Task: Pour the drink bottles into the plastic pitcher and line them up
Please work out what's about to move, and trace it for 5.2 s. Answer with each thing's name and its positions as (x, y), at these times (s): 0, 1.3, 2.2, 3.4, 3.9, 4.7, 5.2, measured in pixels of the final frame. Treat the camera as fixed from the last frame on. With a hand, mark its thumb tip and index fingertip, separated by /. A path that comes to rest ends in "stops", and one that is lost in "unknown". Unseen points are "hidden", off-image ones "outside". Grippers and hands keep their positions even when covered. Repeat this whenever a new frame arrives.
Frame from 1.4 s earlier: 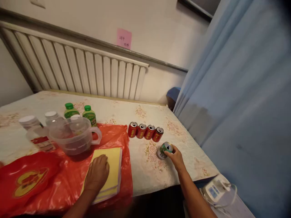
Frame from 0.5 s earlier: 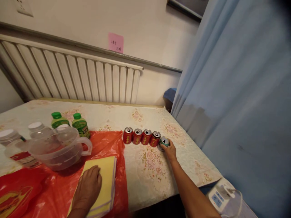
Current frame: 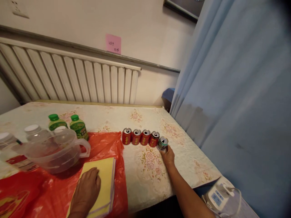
left hand: (97, 176)/(99, 170) (98, 176)/(99, 171) (96, 177)/(99, 171) (93, 181)/(99, 174) (94, 180)/(99, 174) (90, 177)/(96, 174) (89, 177)/(95, 173)
right hand: (161, 150)/(164, 145) (162, 149)/(164, 144) (161, 160)/(161, 154) (156, 165)/(154, 160) (156, 165)/(156, 161) (99, 134)/(98, 127) (76, 126)/(68, 124)

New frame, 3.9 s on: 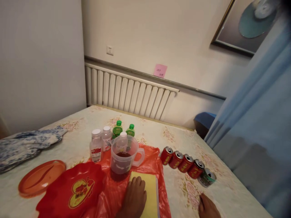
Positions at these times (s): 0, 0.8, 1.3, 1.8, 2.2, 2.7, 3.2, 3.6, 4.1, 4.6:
green tea bottle: (130, 132) (130, 132) (131, 134) (145, 142) (158, 160) (151, 181) (145, 188) (140, 191) (142, 192) (141, 196)
green bottle cap: (132, 126) (132, 126) (132, 129) (153, 135) (170, 146) (154, 163) (151, 168) (145, 171) (148, 163) hidden
left hand: (142, 191)/(145, 186) (140, 187)/(143, 184) (140, 186)/(144, 183) (140, 184)/(144, 183) (146, 187)/(144, 168) (148, 201)/(150, 173) (141, 209)/(146, 182) (137, 214)/(143, 182) (132, 216)/(139, 186) outside/(139, 183)
right hand: (201, 202)/(199, 196) (154, 145)/(152, 138) (133, 132)/(128, 129) (152, 137)/(149, 134) (166, 146)/(165, 146) (148, 164)/(150, 165) (147, 171)/(147, 168) (145, 172)/(143, 173) (148, 164)/(149, 159) (138, 181)/(135, 183)

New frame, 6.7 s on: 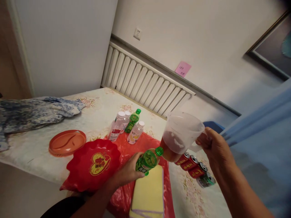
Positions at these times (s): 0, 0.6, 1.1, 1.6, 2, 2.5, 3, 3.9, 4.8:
clear plastic pitcher: (179, 137) (187, 167) (184, 166) (184, 163) (184, 163) stops
left hand: (142, 175)/(145, 156) (138, 171)/(143, 154) (138, 171)/(143, 154) unknown
right hand: (204, 129)/(211, 141) (207, 148)/(214, 163) (198, 147)/(206, 159) (196, 144)/(205, 156) (194, 143)/(204, 153) (193, 142)/(203, 151) (192, 141)/(204, 150) stops

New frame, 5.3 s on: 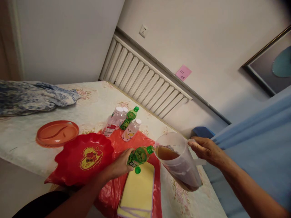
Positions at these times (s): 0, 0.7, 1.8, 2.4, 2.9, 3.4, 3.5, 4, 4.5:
green tea bottle: (138, 157) (138, 157) (138, 157) (138, 157) (138, 156) (137, 154) (137, 154) (140, 160) (142, 174)
clear plastic pitcher: (177, 161) (177, 161) (177, 161) (177, 161) (174, 161) (163, 143) (158, 137) (152, 136) (139, 139)
left hand: (131, 168)/(137, 153) (134, 167)/(137, 153) (133, 168)/(137, 153) (134, 168)/(138, 153) (133, 168)/(137, 152) (131, 167)/(136, 152) (131, 167)/(136, 151) (134, 173)/(139, 156) (134, 192)/(142, 168)
right hand: (187, 141)/(196, 151) (187, 141)/(196, 151) (187, 141)/(196, 151) (187, 141)/(196, 151) (186, 142)/(195, 152) (180, 133)/(181, 141) (175, 132)/(176, 136) (167, 136)/(168, 141) (157, 138)/(159, 145)

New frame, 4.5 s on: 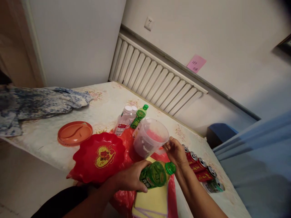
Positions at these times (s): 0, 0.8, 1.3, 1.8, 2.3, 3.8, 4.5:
right hand: (170, 137)/(171, 145) (164, 152)/(162, 152) (153, 169)/(155, 171) (179, 165)/(178, 157) (182, 161)/(181, 157) (175, 164)/(179, 161) (174, 165)/(179, 157)

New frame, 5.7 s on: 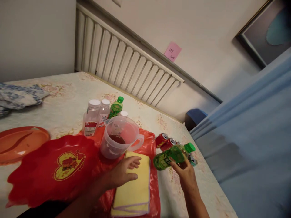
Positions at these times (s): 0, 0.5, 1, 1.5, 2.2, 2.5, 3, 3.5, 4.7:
green tea bottle: (171, 157) (169, 150) (167, 146) (166, 145) (162, 147) stops
green bottle cap: (190, 148) (182, 143) (177, 139) (177, 138) (176, 139) (176, 139) hidden hidden hidden
clear white-capped bottle with pink and yellow label: (121, 122) (121, 122) (121, 122) (121, 122) (121, 122) (121, 122) (121, 122) (119, 123) (153, 139)
left hand: (136, 178)/(141, 160) (135, 177)/(141, 162) (136, 176)/(142, 162) (135, 177)/(140, 162) (134, 179)/(140, 164) (132, 180)/(139, 164) (131, 180)/(137, 164) (131, 179)/(137, 164) (143, 194)/(143, 181)
right hand: (171, 160)/(175, 151) (169, 153)/(172, 146) (165, 151)/(168, 145) (159, 156)/(161, 153) (160, 158)/(163, 155) (160, 154)/(161, 153) (132, 118)/(124, 106) (124, 120)/(117, 114) (165, 139)/(162, 132)

